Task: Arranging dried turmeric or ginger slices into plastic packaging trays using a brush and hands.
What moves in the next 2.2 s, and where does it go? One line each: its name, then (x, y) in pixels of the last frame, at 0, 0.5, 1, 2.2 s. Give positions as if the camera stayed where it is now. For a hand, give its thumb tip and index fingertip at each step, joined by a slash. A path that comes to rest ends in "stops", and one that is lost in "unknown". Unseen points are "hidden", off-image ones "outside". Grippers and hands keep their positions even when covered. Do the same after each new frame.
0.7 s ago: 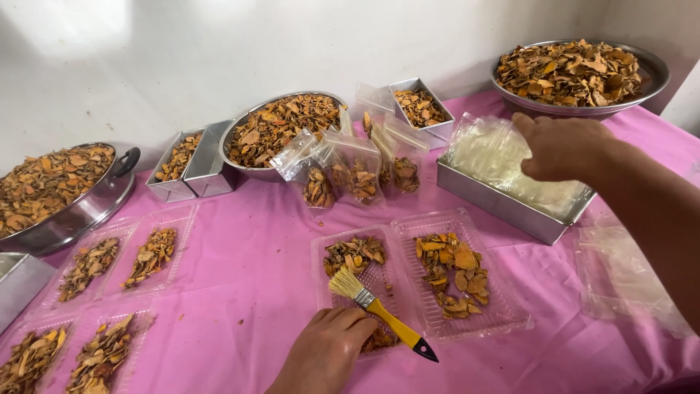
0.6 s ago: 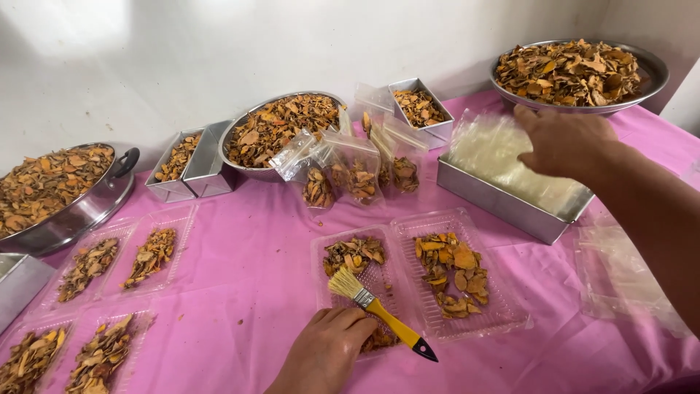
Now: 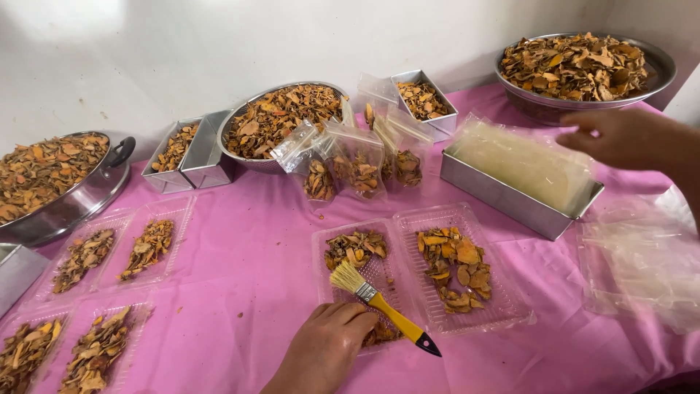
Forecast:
stack of clear plastic bags: (521, 164) (520, 166) (498, 165) (531, 163)
right hand: (554, 145)/(557, 129) (581, 147)/(594, 168) (485, 122)/(475, 107) (458, 142)/(485, 110)

